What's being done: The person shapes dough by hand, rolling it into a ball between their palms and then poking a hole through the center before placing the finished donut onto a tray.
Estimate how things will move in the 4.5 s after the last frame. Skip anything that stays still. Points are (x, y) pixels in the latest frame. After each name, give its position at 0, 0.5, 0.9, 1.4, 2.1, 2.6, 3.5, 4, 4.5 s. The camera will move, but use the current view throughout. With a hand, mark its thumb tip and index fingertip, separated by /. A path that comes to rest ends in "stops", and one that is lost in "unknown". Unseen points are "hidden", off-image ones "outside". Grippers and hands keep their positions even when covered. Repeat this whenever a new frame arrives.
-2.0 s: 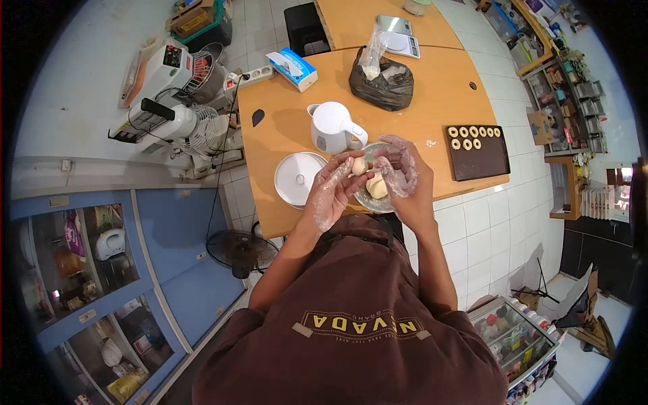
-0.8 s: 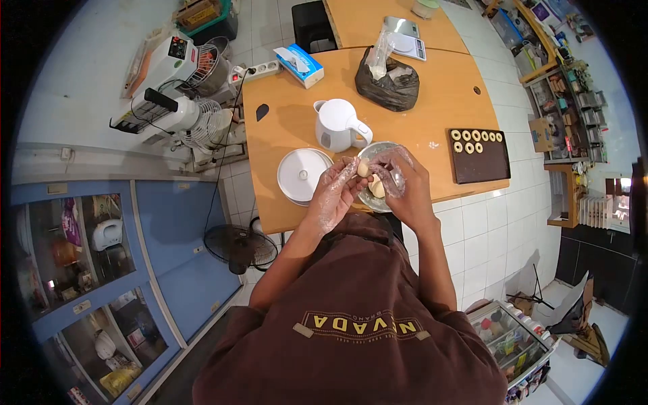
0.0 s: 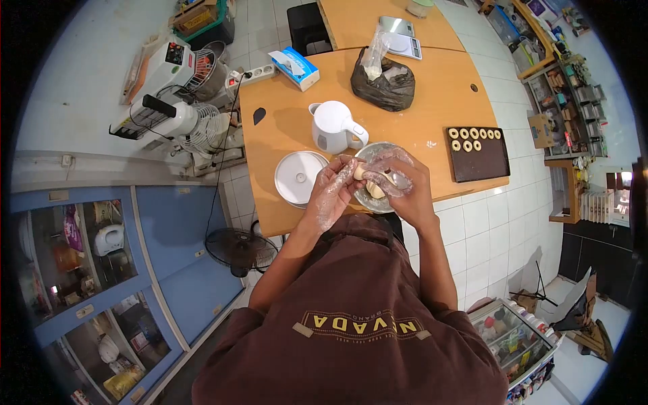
small pale dough ball: (359, 171) (340, 185) (338, 176) (342, 173) (341, 172) (333, 168) (338, 175) (335, 169) (332, 168)
left hand: (349, 162)/(356, 161) (316, 141)/(364, 137) (318, 131)/(363, 120) (301, 131)/(360, 108) (285, 137)/(353, 104) (290, 132)/(341, 106) (289, 135)/(349, 107) (285, 136)/(339, 106) (294, 133)/(341, 109)
right hand: (372, 181)/(373, 163) (349, 196)/(347, 172) (362, 173)/(398, 131) (339, 175)/(376, 137) unknown

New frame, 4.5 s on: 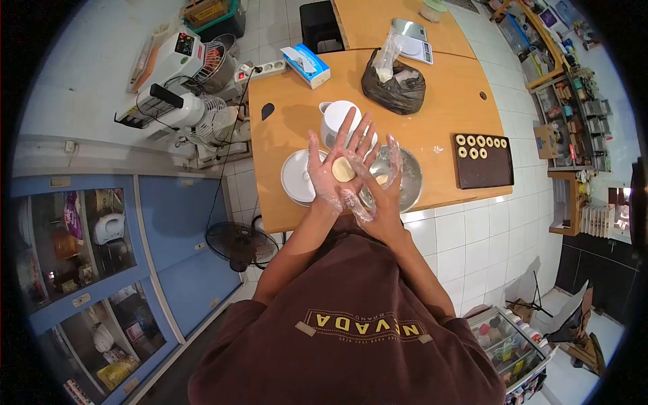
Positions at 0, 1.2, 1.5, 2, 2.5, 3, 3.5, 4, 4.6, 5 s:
small pale dough ball: (343, 169) (348, 167) (347, 168) (347, 170) (354, 170) (364, 163) (361, 173) (362, 170) (365, 165) (370, 161)
left hand: (307, 131)/(355, 110) (311, 129)/(363, 110) (310, 133)/(360, 114) (312, 137)/(359, 122) (320, 139)/(364, 129) (354, 166)/(361, 157) (352, 169)/(361, 159) (352, 167)/(362, 159) (355, 165)/(364, 157) (361, 164)/(368, 158)
right hand: (342, 194)/(353, 159) (346, 198)/(344, 173) (345, 198)/(341, 175) (352, 190)/(355, 168) (362, 180)/(363, 168) (373, 176)/(380, 164) (371, 182)/(372, 163) (374, 177)/(376, 164) (376, 177)/(375, 159) (383, 180)/(382, 164)

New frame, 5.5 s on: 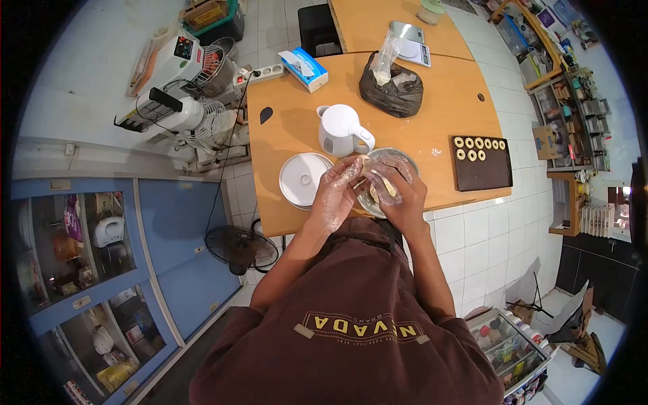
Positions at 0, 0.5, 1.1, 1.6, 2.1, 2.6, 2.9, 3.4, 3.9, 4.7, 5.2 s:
small pale dough ball: (364, 162) (365, 167) (363, 169) (360, 166) (354, 172) (358, 170) (356, 169) (373, 167) (357, 166) (359, 169) (360, 171)
left hand: (353, 166)/(359, 159) (358, 164)/(363, 161) (353, 166)/(360, 159) (354, 167)/(358, 159) (350, 169)/(355, 163) (351, 169)/(356, 160) (349, 168)/(353, 162) (363, 179)/(358, 153) (351, 176)/(351, 155) (352, 175)/(355, 156) (350, 164)/(358, 159)

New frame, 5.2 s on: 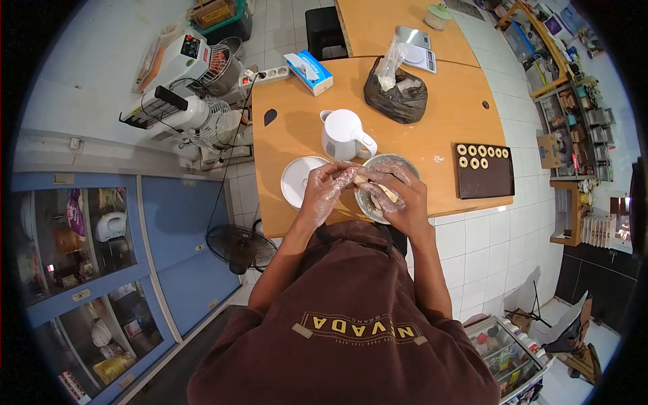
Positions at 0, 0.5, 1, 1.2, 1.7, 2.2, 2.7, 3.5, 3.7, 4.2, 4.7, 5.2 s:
small pale dough ball: (359, 178) (363, 174) (361, 173) (363, 178) (358, 177) (371, 178) (386, 183) (397, 194) (402, 194) (410, 193) (431, 200) (457, 207)
left hand: (350, 171)/(358, 166) (356, 173)/(361, 165) (349, 170)/(355, 167) (351, 169)/(359, 171) (348, 169)/(354, 171) (365, 180)/(366, 173) (386, 193)/(378, 176) (366, 165)/(394, 140) (368, 165)/(400, 136) (367, 167)/(405, 131) (379, 172)/(394, 126) (442, 210)/(416, 129)
right hand: (371, 190)/(371, 175) (375, 184)/(376, 168) (370, 185)/(371, 168) (373, 187)/(373, 172) (369, 186)/(367, 170) (384, 187)/(382, 171) (400, 188)/(399, 173) (416, 196)/(418, 167) (411, 183)/(422, 138) (414, 183)/(410, 142) (443, 206)/(424, 143) (491, 190)/(444, 137)

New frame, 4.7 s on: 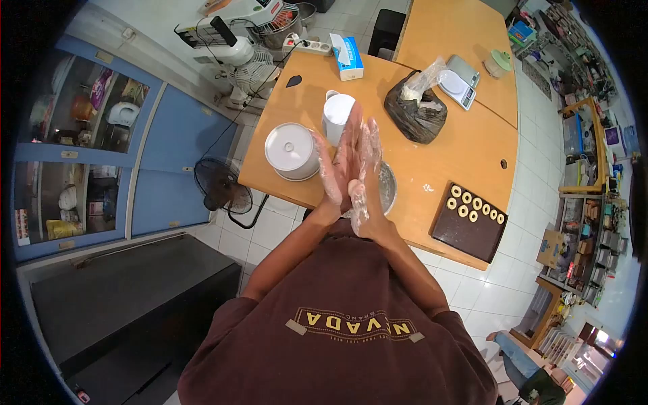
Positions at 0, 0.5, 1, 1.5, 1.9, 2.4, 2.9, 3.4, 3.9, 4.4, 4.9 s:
small pale dough ball: (352, 186) (371, 201) (380, 202) (378, 198) (386, 200) (386, 200) (389, 201) (384, 194) (386, 195) (385, 197) (379, 197)
left hand: (309, 135)/(358, 109) (332, 182)/(363, 110) (331, 168)/(358, 104) (312, 153)/(360, 97) (329, 190)/(376, 114) (331, 203)/(380, 122) (338, 206)/(384, 126) (311, 185)/(366, 106) (326, 194)/(376, 108) (334, 188)/(375, 112) unknown
right hand: (352, 191)/(369, 128) (418, 201)/(396, 132) (424, 216)/(405, 138) (408, 208)/(397, 135) unknown

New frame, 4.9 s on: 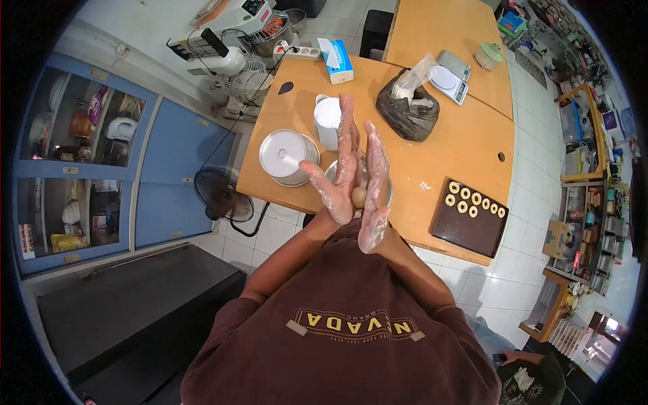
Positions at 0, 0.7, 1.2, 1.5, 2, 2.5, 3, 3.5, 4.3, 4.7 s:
right hand: (371, 198)/(375, 128) (387, 184)/(398, 114) (392, 173)/(384, 119) (383, 182)/(383, 119) (384, 175)/(387, 111) (380, 178)/(386, 112) (383, 178)/(391, 109) (388, 187)/(396, 112) (351, 209)/(367, 141) (371, 208)/(371, 135)

